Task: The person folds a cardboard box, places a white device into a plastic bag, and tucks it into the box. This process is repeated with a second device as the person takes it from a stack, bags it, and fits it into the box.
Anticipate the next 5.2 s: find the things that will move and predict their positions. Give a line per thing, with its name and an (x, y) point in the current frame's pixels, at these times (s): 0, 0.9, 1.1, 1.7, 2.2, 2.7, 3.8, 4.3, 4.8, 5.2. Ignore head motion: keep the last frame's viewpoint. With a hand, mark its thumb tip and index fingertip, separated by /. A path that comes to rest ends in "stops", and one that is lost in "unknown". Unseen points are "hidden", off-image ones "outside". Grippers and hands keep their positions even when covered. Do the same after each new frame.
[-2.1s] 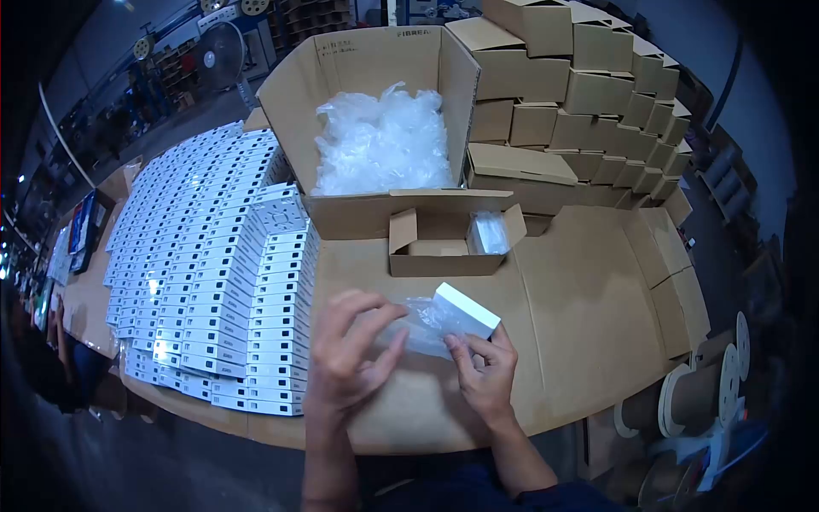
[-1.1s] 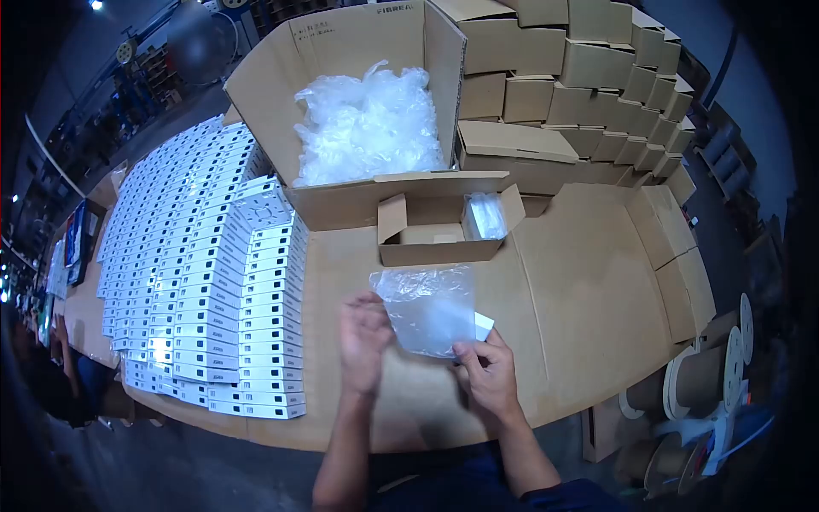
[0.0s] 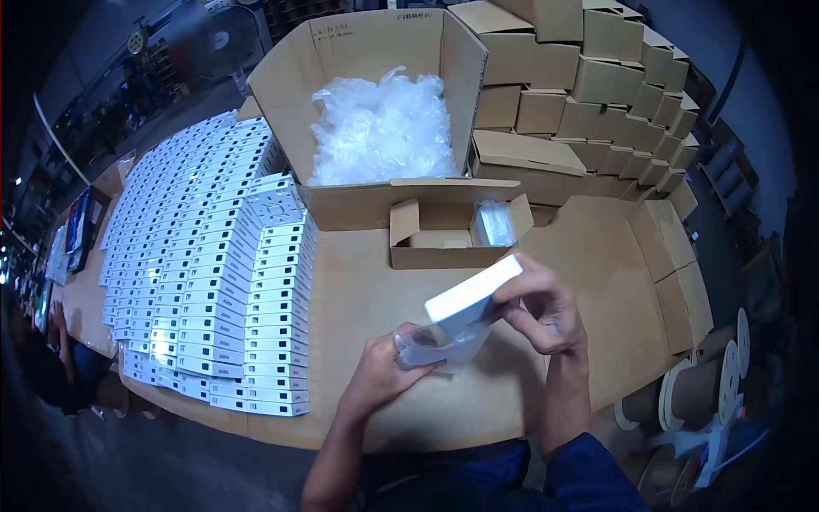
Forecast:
white square device with logo: (471, 298) (417, 315) (421, 315) (425, 333) (425, 336) (424, 328) (421, 328) (481, 219) stops
clear plastic bag: (435, 346) (420, 353) (424, 349) (425, 332) (422, 335) (420, 325) (419, 328) (476, 212) (477, 213) (477, 219)
left hand: (439, 363)/(429, 343) (388, 331)/(404, 319) (390, 330)/(407, 318) (382, 328)/(398, 296) (415, 336)/(417, 313) (390, 318)/(407, 321) (415, 336)/(423, 321) (396, 290)/(400, 247) (394, 288)/(401, 248) (390, 286)/(401, 247)
right hand: (502, 318)/(499, 301) (456, 316)/(445, 274) (458, 317)/(448, 310) (473, 311)/(459, 307) (437, 337)/(432, 326) (443, 345)/(436, 318) (449, 341)/(448, 329) (489, 245)/(499, 241) (478, 232)/(486, 227) (477, 234)/(483, 234)

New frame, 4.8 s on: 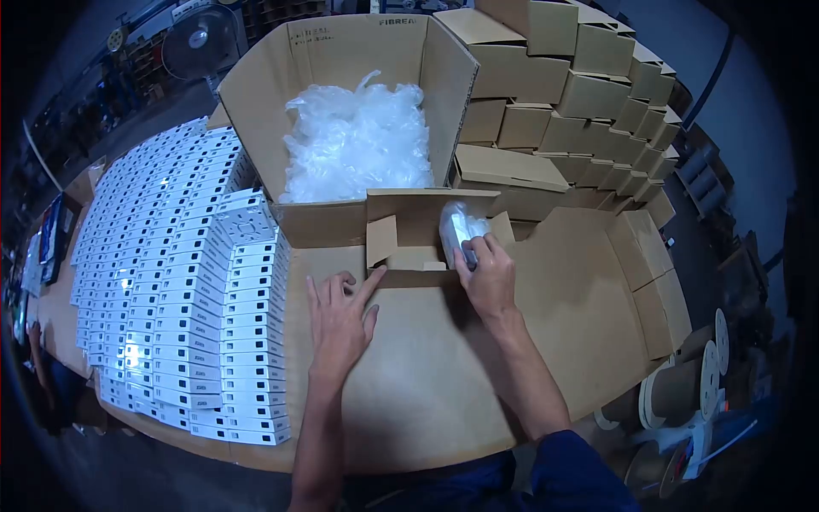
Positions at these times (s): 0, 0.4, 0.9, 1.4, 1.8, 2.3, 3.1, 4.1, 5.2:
white square device with logo: hidden hidden hidden hidden (234, 237) (291, 211) (403, 86) (438, 339) (446, 351)
clear plastic bag: hidden hidden hidden hidden hidden hidden (344, 74) (386, 321) (410, 379)
left hand: (372, 311)/(379, 271) (368, 309)/(379, 269) (274, 275)/(256, 249) (240, 245)/(236, 220) (239, 246)/(233, 227) (283, 250)/(271, 230) (333, 59)/(331, 55) (374, 333)/(376, 319) (402, 356)/(393, 359)
right hand: (459, 252)/(467, 247) (457, 253)/(463, 252) (398, 283)/(392, 243) (286, 241)/(278, 198) (288, 243)/(282, 189) (303, 212)/(289, 215) (394, 91)/(385, 83) (445, 349)/(424, 351) (433, 381)/(438, 371)

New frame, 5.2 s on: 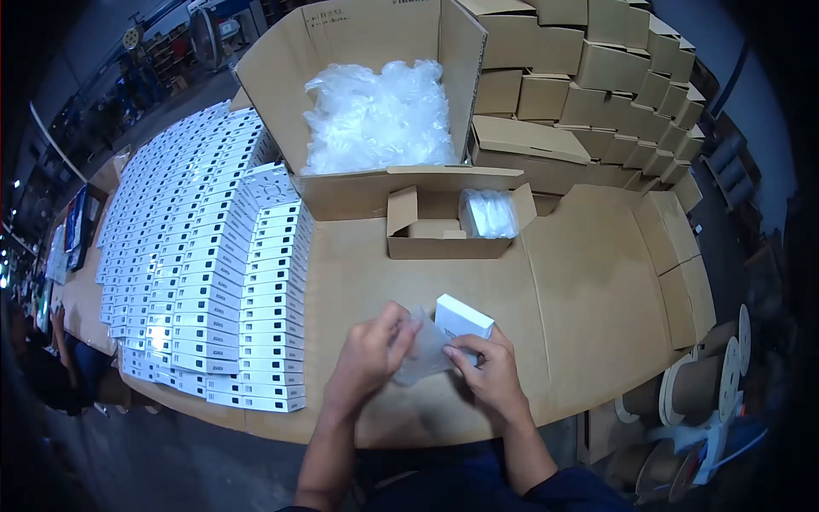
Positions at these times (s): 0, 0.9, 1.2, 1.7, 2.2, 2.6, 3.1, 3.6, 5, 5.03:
white square device with logo: (462, 321) (508, 303) (443, 330) (417, 325) (413, 323) (417, 341) (415, 336) (415, 329) (454, 254) (461, 242)
clear plastic bag: (424, 348) (431, 350) (423, 360) (417, 362) (411, 352) (414, 338) (413, 334) (410, 325) (448, 249) (456, 236)
left hand: (415, 323)/(406, 326) (427, 367)/(423, 349) (429, 369)/(425, 349) (413, 363)/(411, 340) (379, 336)/(398, 324) (373, 334)/(386, 304) (399, 336)/(406, 317) (384, 318)/(402, 319) (408, 297)/(392, 246) (406, 295)/(394, 245)
right hand: (448, 352)/(453, 342) (527, 310)/(551, 282) (484, 338)/(462, 338) (454, 310)/(426, 318) (452, 329)/(445, 324) (464, 326)/(455, 315) (431, 343)/(429, 324) (438, 344)/(431, 328) (479, 282)/(485, 274) (483, 273)/(490, 266)

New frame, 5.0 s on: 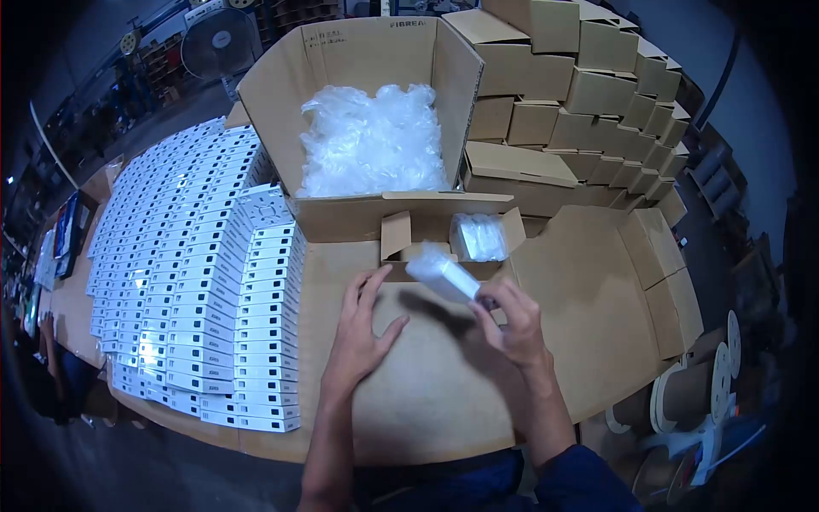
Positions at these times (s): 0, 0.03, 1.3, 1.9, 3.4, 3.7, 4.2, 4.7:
white square device with logo: (449, 278) (456, 266) (464, 236) stops
clear plastic bag: (443, 273) (451, 261) (463, 232) stops
white square device with logo: hidden hidden hidden hidden (391, 123) (413, 104) (410, 156) (440, 301)
clear plastic bag: hidden hidden hidden hidden (360, 156) (353, 134) (349, 173) (409, 364)
left hand: (403, 318)/(388, 270) (401, 317)/(390, 268) (386, 294)/(395, 260) (276, 240)/(261, 207) (361, 152)/(353, 154) (342, 120)/(337, 124) (293, 149)/(302, 151) (416, 351)/(420, 325)
right hand: (473, 303)/(479, 296) (476, 295)/(483, 288) (462, 257)/(466, 254) (357, 274)/(347, 234) (388, 113)/(385, 130) (388, 112)/(400, 103) (385, 192)/(393, 190) (437, 338)/(435, 321)

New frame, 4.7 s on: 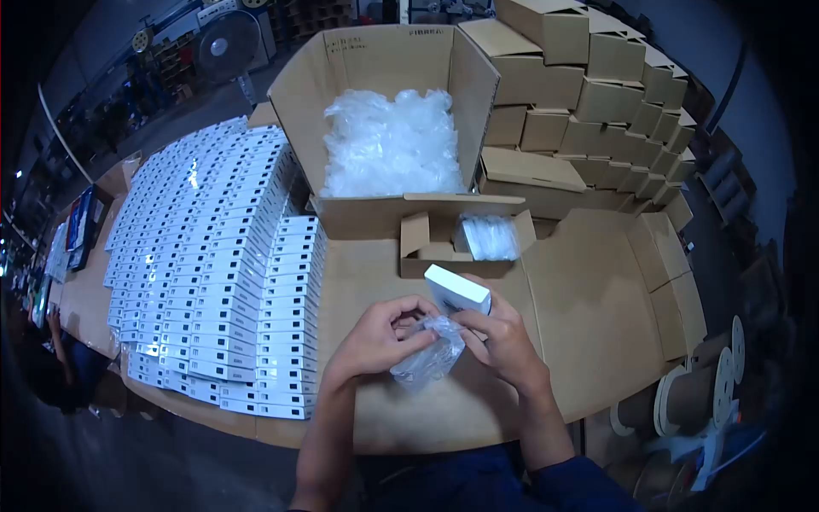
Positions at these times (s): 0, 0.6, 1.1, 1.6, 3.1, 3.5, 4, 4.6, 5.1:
white square device with logo: (457, 294) (489, 332) (470, 346) (481, 347) (426, 329) (431, 349) (437, 342) (432, 349) (435, 349)
clear plastic bag: (427, 352) (442, 344) (433, 352) (438, 342) (428, 366) (430, 346) stops
left hand: (434, 341)/(438, 317) (386, 304)/(379, 292) (426, 299)/(418, 294) (448, 363)/(437, 337) (395, 343)/(413, 333) (390, 340)/(406, 321) (419, 351)/(409, 314) (404, 337)/(416, 342) (396, 333)/(409, 331)
right hand: (453, 328)/(452, 313) (481, 360)/(483, 356) (463, 371)/(463, 366) (464, 371)/(463, 355) (464, 345)/(456, 337) (468, 336)/(465, 334) (441, 353)/(446, 320) (455, 332)/(444, 327) (443, 360)/(438, 338)

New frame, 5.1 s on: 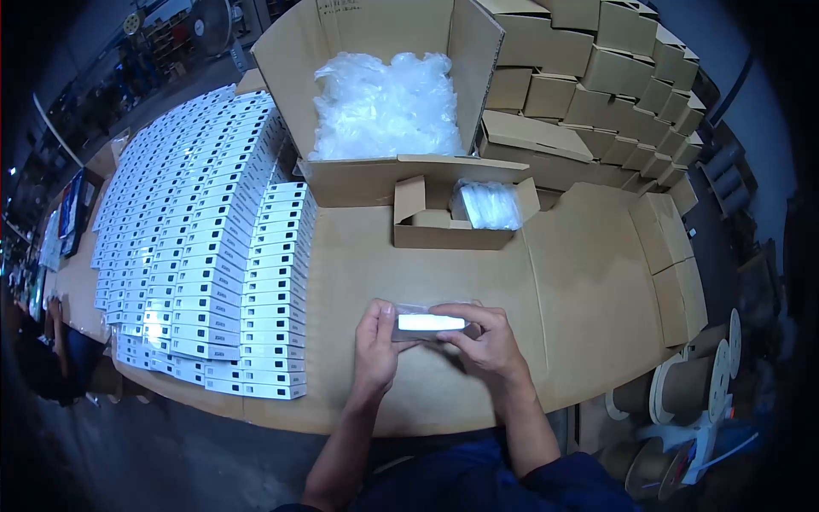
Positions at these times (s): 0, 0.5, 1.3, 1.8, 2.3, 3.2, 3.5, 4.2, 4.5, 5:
white square device with logo: (430, 324) (442, 320) (519, 246) (467, 198) (459, 207) (462, 199) (461, 200) (459, 208) stops
clear plastic bag: (427, 321) (438, 321) (515, 239) (464, 194) (457, 205) (459, 196) (458, 197) (458, 205) stops
white square device with logo: hidden hidden hidden hidden hidden hidden hidden (261, 394) (261, 394) (270, 414)
left hand: (388, 307)/(403, 304) (427, 330)/(432, 314) (452, 258)/(452, 227) (440, 270)/(452, 235) (442, 278)/(453, 242) (427, 244)/(426, 223) (403, 212)/(400, 201) (370, 351)/(363, 332) (282, 422)/(266, 406) (279, 431)/(273, 416)
right hand: (439, 337)/(434, 312) (455, 330)/(453, 304) (533, 262)/(544, 256) (468, 214)/(477, 206) (462, 213)/(470, 211) (464, 219)/(474, 209) (460, 219)/(471, 207) (419, 264)/(420, 243) (330, 375)/(301, 355) (316, 395)/(278, 381)

